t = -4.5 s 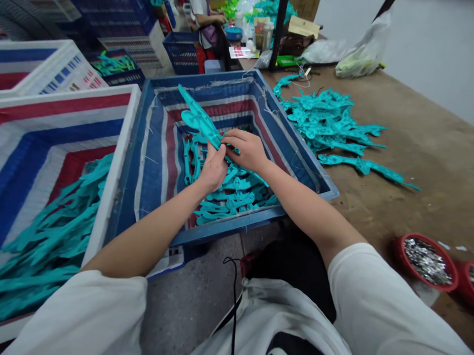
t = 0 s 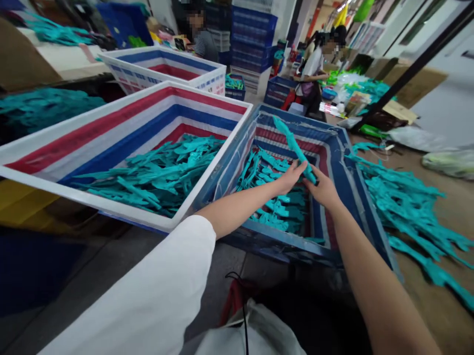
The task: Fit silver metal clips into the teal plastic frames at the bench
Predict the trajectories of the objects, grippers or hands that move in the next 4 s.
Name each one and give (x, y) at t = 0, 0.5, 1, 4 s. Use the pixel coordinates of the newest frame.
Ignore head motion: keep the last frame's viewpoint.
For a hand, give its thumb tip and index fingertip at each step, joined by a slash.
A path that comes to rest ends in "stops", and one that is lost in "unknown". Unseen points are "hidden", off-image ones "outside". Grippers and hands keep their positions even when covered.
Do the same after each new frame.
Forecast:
teal plastic frame: (295, 148) (407, 178) hidden hidden
teal plastic frame: hidden (284, 196) (289, 201) (334, 143)
left hand: (308, 162)/(312, 159) (287, 180)/(288, 180) (275, 203)/(273, 199) (335, 188)/(320, 173)
right hand: (303, 178)/(305, 165) (378, 191)/(411, 178) (356, 174)/(368, 168) (305, 180)/(308, 170)

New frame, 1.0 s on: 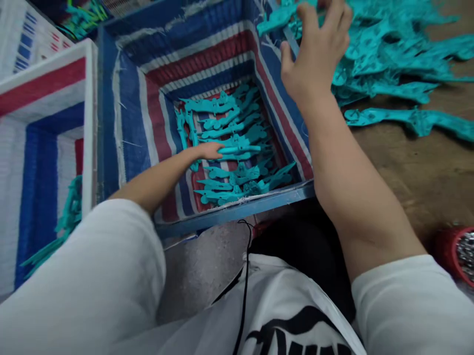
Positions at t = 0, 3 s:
teal plastic frame: (238, 147) (163, 8)
left hand: (228, 158)/(225, 154) (239, 108)/(228, 89)
right hand: (279, 47)/(295, 14) (204, 121)/(214, 97)

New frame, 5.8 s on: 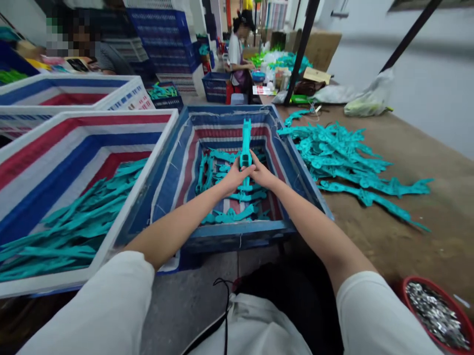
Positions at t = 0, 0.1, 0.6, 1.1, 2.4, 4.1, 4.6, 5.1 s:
teal plastic frame: (244, 146) (242, 147) (227, 142) (138, 141) hidden hidden hidden hidden
teal plastic frame: (249, 146) (247, 147) (274, 119) hidden hidden hidden hidden hidden
teal plastic frame: hidden hidden hidden hidden hidden (235, 216) (239, 214) (242, 133)
left hand: (262, 163)/(251, 159) (260, 161)/(248, 159) (244, 157)/(235, 159) (191, 139)/(194, 136) (253, 198)/(246, 200) (245, 213)/(244, 210) (224, 212)/(229, 211) (250, 170)/(235, 145)
right hand: (234, 167)/(237, 148) (236, 165)/(235, 149) (282, 135)/(268, 138) (254, 160)/(256, 156) (352, 154)/(340, 158) (260, 179)/(255, 172) (248, 183)/(247, 173) (238, 173)/(241, 151)

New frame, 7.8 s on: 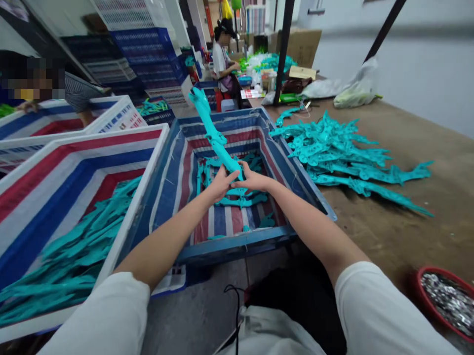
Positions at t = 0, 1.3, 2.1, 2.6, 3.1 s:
teal plastic frame: hidden hidden (218, 170) (210, 150) (213, 162)
right hand: (226, 187)/(233, 162) (243, 175)/(251, 181) (245, 189)/(245, 175) (226, 179)/(221, 173) (236, 177)/(222, 167)

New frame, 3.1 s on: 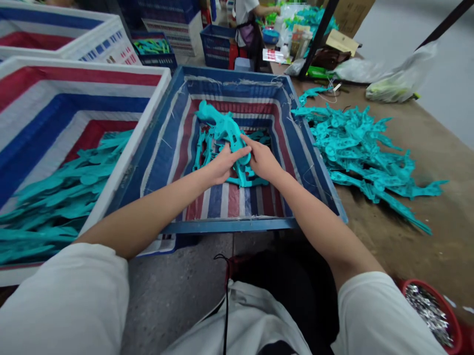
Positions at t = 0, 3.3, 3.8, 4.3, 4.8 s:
teal plastic frame bundle: hidden (218, 141) (246, 81) (238, 88) (185, 72)
teal plastic frame: hidden hidden (265, 76) (252, 91) (247, 82)
left hand: (254, 147)/(246, 142) (235, 154)/(232, 148) (252, 145)/(243, 124) (253, 153)/(242, 131) (228, 130)/(224, 120)
right hand: (246, 156)/(232, 140) (251, 180)/(255, 172) (230, 122)/(237, 122) (234, 121)/(230, 123) (240, 119)/(242, 119)

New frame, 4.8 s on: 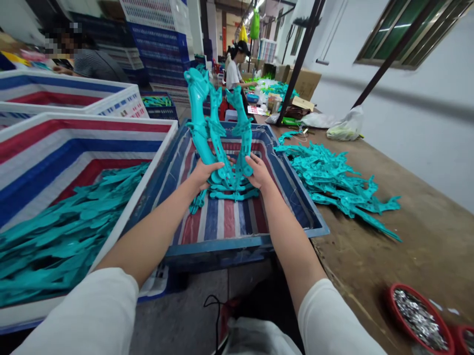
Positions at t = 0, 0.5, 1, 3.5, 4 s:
teal plastic frame bundle: (201, 128) (154, 115) (170, 114) hidden hidden
teal plastic frame: (243, 133) (255, 137) (314, 168) hidden hidden
teal plastic frame: (199, 197) (199, 197) (199, 197) (217, 185) (218, 187)
left hand: (230, 164)/(225, 157) (201, 142)/(188, 139) (212, 149)/(201, 147) unknown
right hand: (239, 156)/(239, 156) (253, 148)/(250, 148) (295, 161)/(312, 165) (208, 209)/(212, 207) (211, 202)/(216, 194)

